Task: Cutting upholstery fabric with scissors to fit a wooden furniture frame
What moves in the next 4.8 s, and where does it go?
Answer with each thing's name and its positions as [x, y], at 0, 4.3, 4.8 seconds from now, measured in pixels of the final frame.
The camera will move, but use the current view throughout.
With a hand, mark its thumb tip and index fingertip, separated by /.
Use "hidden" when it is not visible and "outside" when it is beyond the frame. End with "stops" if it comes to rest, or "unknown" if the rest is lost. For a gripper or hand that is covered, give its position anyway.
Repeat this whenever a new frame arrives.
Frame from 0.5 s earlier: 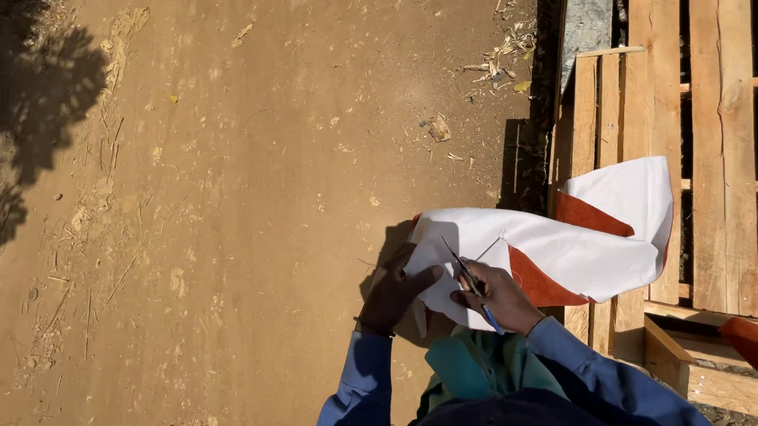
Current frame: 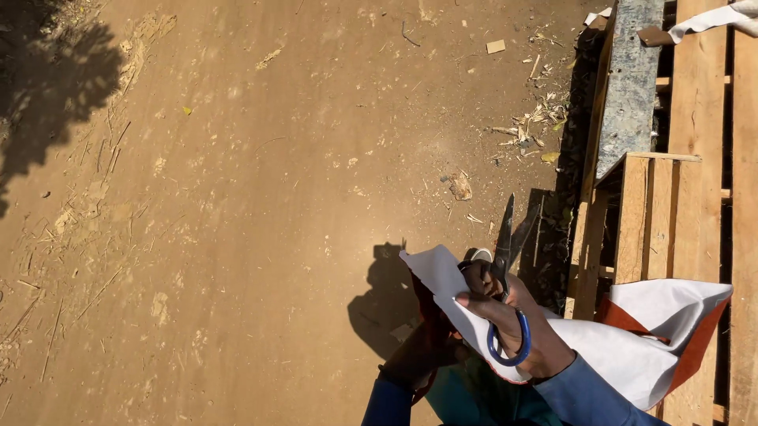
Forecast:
blue-handled scissors: [503, 282] hidden outside
large orange upholstery fabric with white backing: [586, 343] outside outside
left hand: [459, 335]/[457, 308] outside outside
right hand: [456, 291]/[456, 278] outside outside

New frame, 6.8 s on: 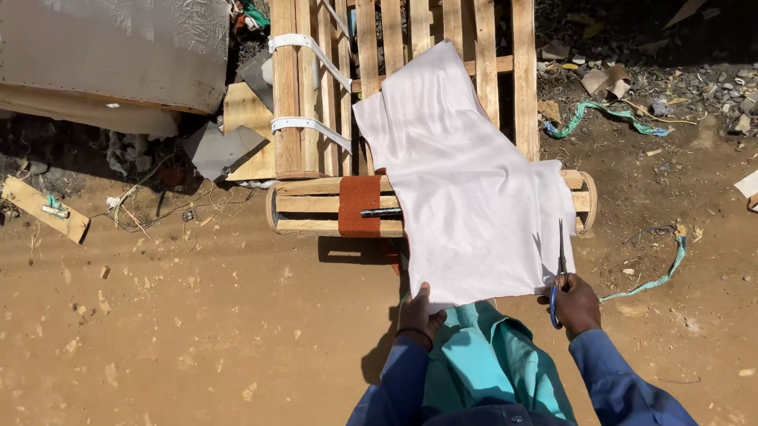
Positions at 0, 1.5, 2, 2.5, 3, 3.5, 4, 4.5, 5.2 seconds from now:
blue-handled scissors: [561, 272] [470, 339] [462, 326] [449, 300] [441, 280] [444, 276] [442, 267] [437, 246] [435, 249]
large orange upholstery fabric with white backing: [468, 195] [459, 202] [456, 208] [447, 196] [441, 191] [450, 191] [444, 178] [446, 173] [438, 170]
left hand: [427, 284]/[428, 288] [436, 295]/[446, 296] [435, 294]/[437, 300] [433, 304]/[428, 306] [423, 306]/[422, 305] [428, 312]/[432, 314] [428, 233]/[419, 234] [419, 231]/[422, 236] [421, 245]/[424, 257]
right hand: [546, 287]/[548, 287] [457, 331]/[473, 369] [447, 318]/[463, 353] [439, 292]/[452, 325] [428, 282]/[444, 314] [433, 272]/[450, 311] [432, 265]/[450, 294] [427, 245]/[445, 271] [429, 244]/[445, 271]

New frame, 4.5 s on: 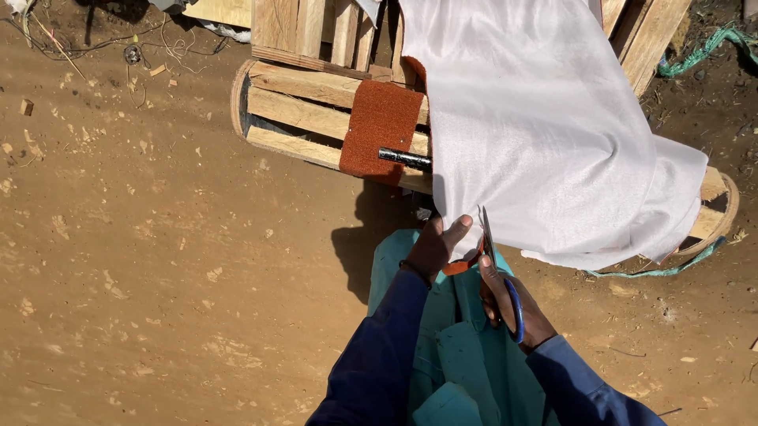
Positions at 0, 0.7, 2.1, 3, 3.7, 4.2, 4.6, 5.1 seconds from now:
blue-handled scissors: [494, 263] [488, 262] [483, 218] [479, 196] [477, 196] [485, 241] [452, 222] [429, 212]
large orange upholstery fabric with white backing: [539, 136] [529, 127] [521, 106] [523, 107] [510, 97] [494, 116] [483, 122] [474, 126]
left hand: [468, 221]/[462, 211] [465, 240]/[460, 250] [457, 270]/[430, 284] [427, 263]/[418, 250] [414, 138]/[393, 113] [328, 118]/[332, 112] [386, 163]/[356, 142] [373, 156]/[347, 143]
right hand: [480, 259]/[494, 302] [480, 251]/[493, 302] [468, 209]/[485, 247] [464, 191]/[488, 231] [458, 203]/[491, 226] [464, 247]/[501, 261] [434, 229]/[467, 246] [413, 211]/[436, 246]

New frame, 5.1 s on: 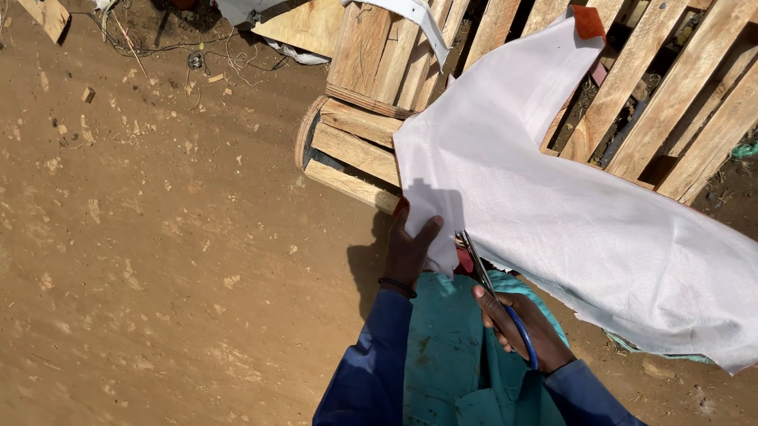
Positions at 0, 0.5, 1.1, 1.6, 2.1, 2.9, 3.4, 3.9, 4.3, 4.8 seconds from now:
blue-handled scissors: [491, 291] [476, 272] [471, 254] [488, 293] [498, 314] [557, 191] [613, 209] [733, 263] [608, 304] [527, 319]
large orange upholstery fabric with white backing: [551, 207] [549, 207] [542, 205] [540, 211] [550, 201] [531, 212] [533, 205] [575, 197] [588, 212] [581, 209]
left hand: [438, 220]/[407, 197] [446, 242]/[444, 232] [444, 237]/[438, 229] [446, 301]/[453, 275] [414, 139]/[402, 143] [394, 188]/[373, 212] [434, 237]/[425, 221] [470, 238]/[473, 235] [493, 258]/[485, 233] [492, 251]/[495, 252]
right hand: [475, 287]/[494, 328] [459, 261]/[472, 299] [451, 244]/[465, 287] [469, 296]/[496, 329] [477, 315]/[508, 342] [576, 203]/[576, 210] [622, 217]/[627, 229] [709, 279]/[733, 288] [582, 310]/[593, 325] [514, 317]/[540, 354]

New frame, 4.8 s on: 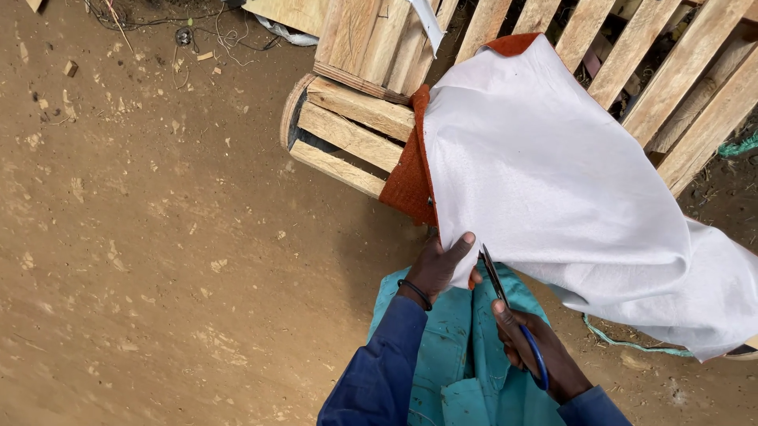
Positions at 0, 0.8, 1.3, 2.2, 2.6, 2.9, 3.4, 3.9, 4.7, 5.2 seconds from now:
blue-handled scissors: [505, 304] [487, 270] [478, 252] [468, 297] [460, 285] [466, 282] [475, 278] [455, 262] [433, 237] [413, 215]
large orange upholstery fabric with white backing: [563, 195] [551, 191] [550, 195] [549, 203] [552, 202] [557, 207] [530, 192] [512, 196] [514, 198] [519, 195]
left hand: [473, 236]/[477, 237] [462, 254]/[452, 271] [447, 265]/[447, 263] [414, 346]/[390, 323] [404, 127]/[387, 111] [424, 86]/[418, 87] [420, 216]/[381, 209] [419, 240]/[421, 226] [407, 266]/[397, 262] [400, 276]/[387, 272]
right hand: [492, 302]/[515, 339] [472, 262]/[451, 292] [466, 239]/[483, 281] [449, 298]/[487, 320] [441, 286]/[478, 306] [446, 284]/[484, 306] [453, 279]/[493, 299] [435, 262]/[464, 287] [416, 233]/[437, 266] [395, 207]/[423, 243]

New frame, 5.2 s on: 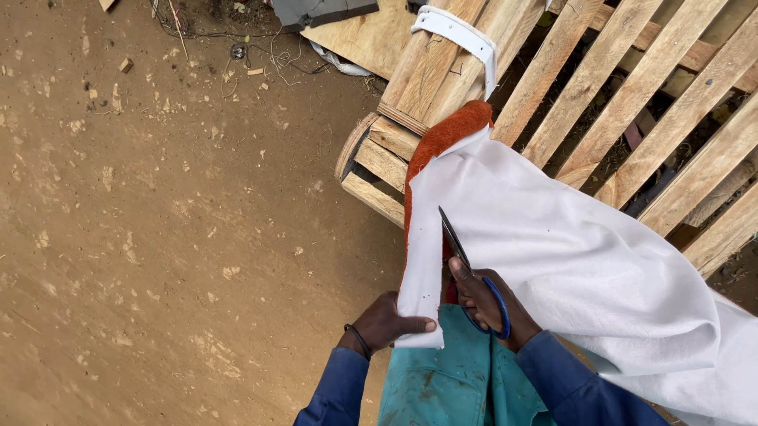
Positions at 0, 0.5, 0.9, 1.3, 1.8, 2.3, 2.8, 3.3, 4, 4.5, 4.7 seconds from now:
blue-handled scissors: [468, 266] [457, 254] [449, 266] [458, 282] [461, 278] [454, 283] [422, 260] [403, 251] [371, 237] [361, 213] [364, 213]
large orange upholstery fabric with white backing: [574, 260] [574, 256] [571, 253] [561, 240] [528, 227] [503, 227] [492, 228] [488, 226] [486, 224] [482, 218] [484, 215]
left hand: [443, 323]/[426, 316] [421, 342]/[417, 327] [410, 241]/[373, 197] [402, 158]/[386, 180] [420, 233]/[406, 231] [378, 231]/[381, 224] [360, 229]/[387, 240] [343, 241]/[361, 249] [332, 265]/[347, 279] [335, 285]/[348, 301] [334, 290]/[346, 308]
right hand: [451, 255]/[475, 295] [444, 231]/[452, 266] [428, 265]/[466, 289] [439, 282]/[470, 306] [460, 287]/[470, 304] [468, 279]/[466, 307] [407, 260]/[424, 294] [386, 253]/[410, 287] [356, 227]/[382, 263] [348, 200]/[366, 239] [351, 203]/[374, 238]

